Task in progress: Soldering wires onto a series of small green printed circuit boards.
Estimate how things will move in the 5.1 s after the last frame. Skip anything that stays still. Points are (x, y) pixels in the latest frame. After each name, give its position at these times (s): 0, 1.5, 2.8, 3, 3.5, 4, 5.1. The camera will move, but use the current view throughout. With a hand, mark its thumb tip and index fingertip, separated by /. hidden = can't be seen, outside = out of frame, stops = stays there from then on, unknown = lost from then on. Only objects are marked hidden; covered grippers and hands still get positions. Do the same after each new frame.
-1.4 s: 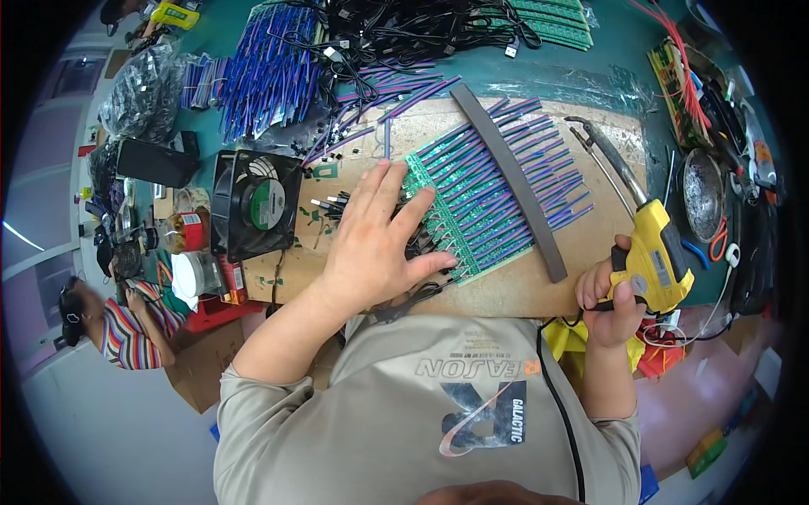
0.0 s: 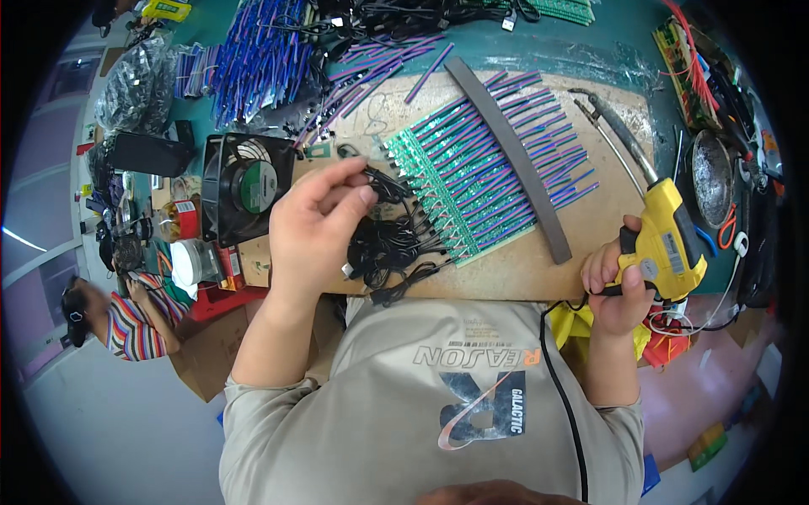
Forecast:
yellow soldering gun: (665, 234) (484, 222) (559, 259) (559, 254) (558, 250) (565, 249) (558, 260)
bundled black USB cable: (379, 183) (354, 222) (396, 173) (397, 173) (397, 174) hidden (399, 181)
left hand: (363, 191)/(360, 168) (427, 276)/(443, 254) (396, 173)/(403, 164) stops
right hand: (633, 268)/(624, 211) (465, 275)/(475, 215) (514, 312)/(524, 267) (514, 307)/(525, 265) (517, 299)/(527, 266) (525, 301)/(533, 253) (518, 309)/(527, 273)

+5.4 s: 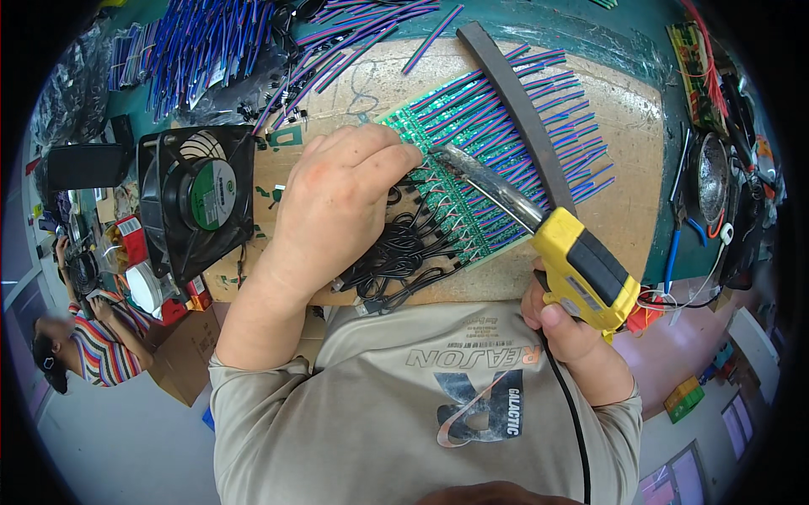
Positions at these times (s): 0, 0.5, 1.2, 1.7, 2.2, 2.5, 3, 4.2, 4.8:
yellow soldering gun: (575, 259) (597, 257) (598, 244) (599, 246) (603, 245) (602, 247) (551, 190) (565, 180) (557, 178)
bundled black USB cable: hidden hidden hidden outside (363, 150) (387, 143) (484, 246) stops
left hand: (384, 171)/(410, 157) (389, 164)/(406, 155) outside (325, 41)/(339, 24) (373, 149)/(381, 120) (380, 131)/(382, 116) (443, 265)/(483, 252) (457, 247)/(467, 241) (457, 243)/(467, 237)
right hand: (534, 310)/(535, 259) (552, 311)/(546, 245) (562, 304)/(551, 237) (560, 302)/(553, 243) (564, 304)/(552, 236) (560, 304)/(552, 235) (487, 267)/(507, 204) (516, 254)/(521, 232) (488, 249)/(496, 234)

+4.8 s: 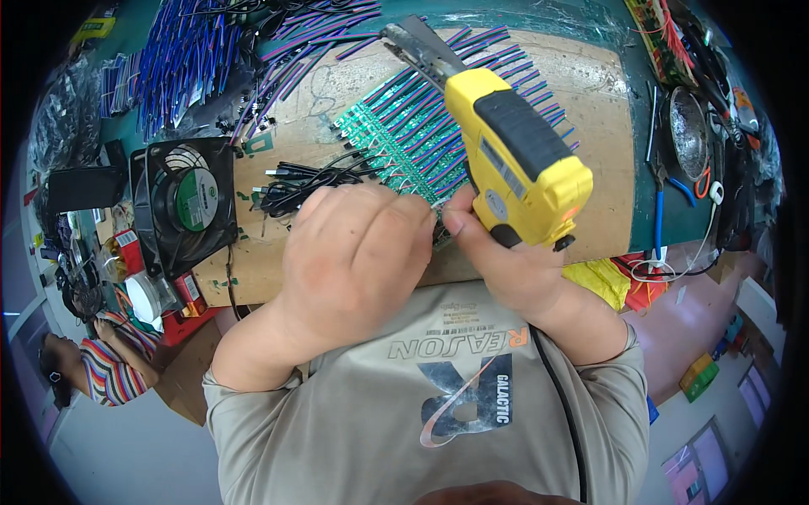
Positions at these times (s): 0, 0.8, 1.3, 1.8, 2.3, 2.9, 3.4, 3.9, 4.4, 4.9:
yellow soldering gun: (508, 145) (535, 229) (537, 220) (534, 214) (554, 221) (539, 224) (534, 218) (545, 218) (565, 214) (562, 205)
bundled black USB cable: (437, 217) (358, 147) (356, 146) (357, 146) (358, 146) (356, 157) (360, 156) (361, 155) (347, 158) (347, 158)
left hand: (414, 218)/(419, 209) (350, 142)/(348, 135) (351, 139)/(350, 131) (352, 140)/(351, 133) (353, 139)/(352, 131) (351, 141)/(353, 132) (354, 141)/(355, 132) (353, 143)/(354, 134) (340, 69)/(335, 62) (330, 15)/(337, 12)
right hand: (449, 223)/(454, 208) (493, 293)/(510, 287) (498, 282)/(501, 229) (499, 278)/(502, 234) (508, 283)/(507, 223) (503, 285)/(503, 235) (502, 279)/(502, 238) (509, 279)/(505, 219) (525, 272)/(517, 208) (527, 266)/(516, 206)

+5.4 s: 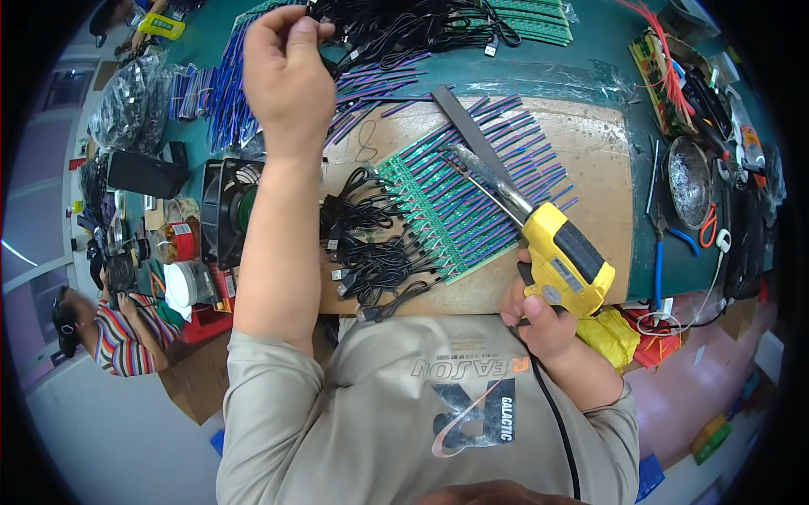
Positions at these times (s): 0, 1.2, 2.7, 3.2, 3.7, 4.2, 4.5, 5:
yellow soldering gun: (560, 250) (525, 244) (536, 246) stops
bundled black USB cable: (329, 35) (383, 186) hidden (383, 185) (380, 187) (380, 187) (382, 187) (389, 177)
left hand: (311, 20)/(310, 13) (380, 184)/(385, 176) unknown
right hand: (523, 301)/(521, 251) (491, 296)/(498, 256) (498, 299)/(505, 259) (499, 299)/(507, 267) (498, 299)/(504, 268) (500, 299)/(505, 263) (500, 301)/(506, 255) (497, 300)/(503, 254)

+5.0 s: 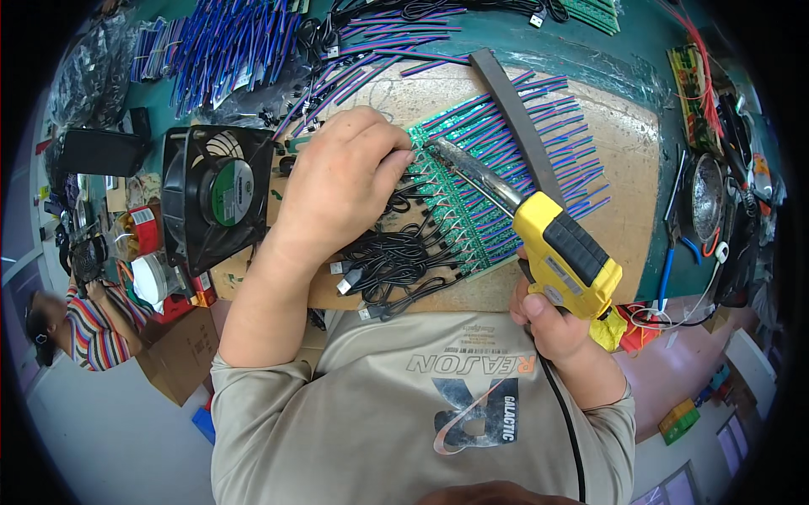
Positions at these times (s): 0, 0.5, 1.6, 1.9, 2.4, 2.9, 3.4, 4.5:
yellow soldering gun: (559, 245) (556, 243) (724, 313) (694, 264) (673, 248) (672, 244) (675, 243) (556, 265)
bundled black USB cable: (407, 151) (415, 153) hidden hidden (381, 160) stops
bundled black USB cable: hidden hidden hidden hidden outside outside (374, 86) (511, 293)
left hand: (403, 156)/(398, 145) (405, 153)/(401, 147) (389, 150)/(385, 144) (405, 143)/(398, 133) outside outside (374, 121)/(376, 101) (508, 315)/(510, 296)
right hand: (521, 302)/(523, 247) (521, 300)/(526, 246) (698, 305)/(707, 284) (669, 287)/(660, 239) (641, 272)/(636, 223) (643, 271)/(635, 221) (643, 270)/(635, 220) (510, 307)/(528, 248)

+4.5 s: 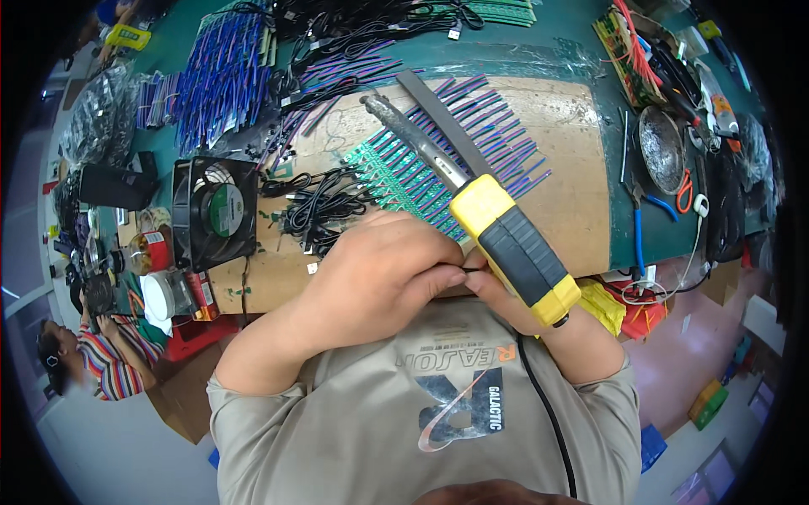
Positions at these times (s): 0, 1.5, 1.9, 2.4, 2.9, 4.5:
yellow soldering gun: (503, 237) (504, 210) (497, 206) (494, 206) (506, 213) (498, 212)
bundled black USB cable: (463, 268) (347, 163) (348, 163) (349, 163) (350, 163) (356, 166)
left hand: (455, 282)/(452, 263) (332, 160)/(344, 150) (332, 157)/(344, 150) (333, 156)/(342, 150) (335, 158)/(344, 150) (335, 160)/(352, 151)
right hand: (469, 284)/(472, 227) (471, 267)/(474, 223) (469, 261)/(472, 228) (468, 262)/(472, 230) (473, 270)/(478, 224) (473, 266)/(477, 234)

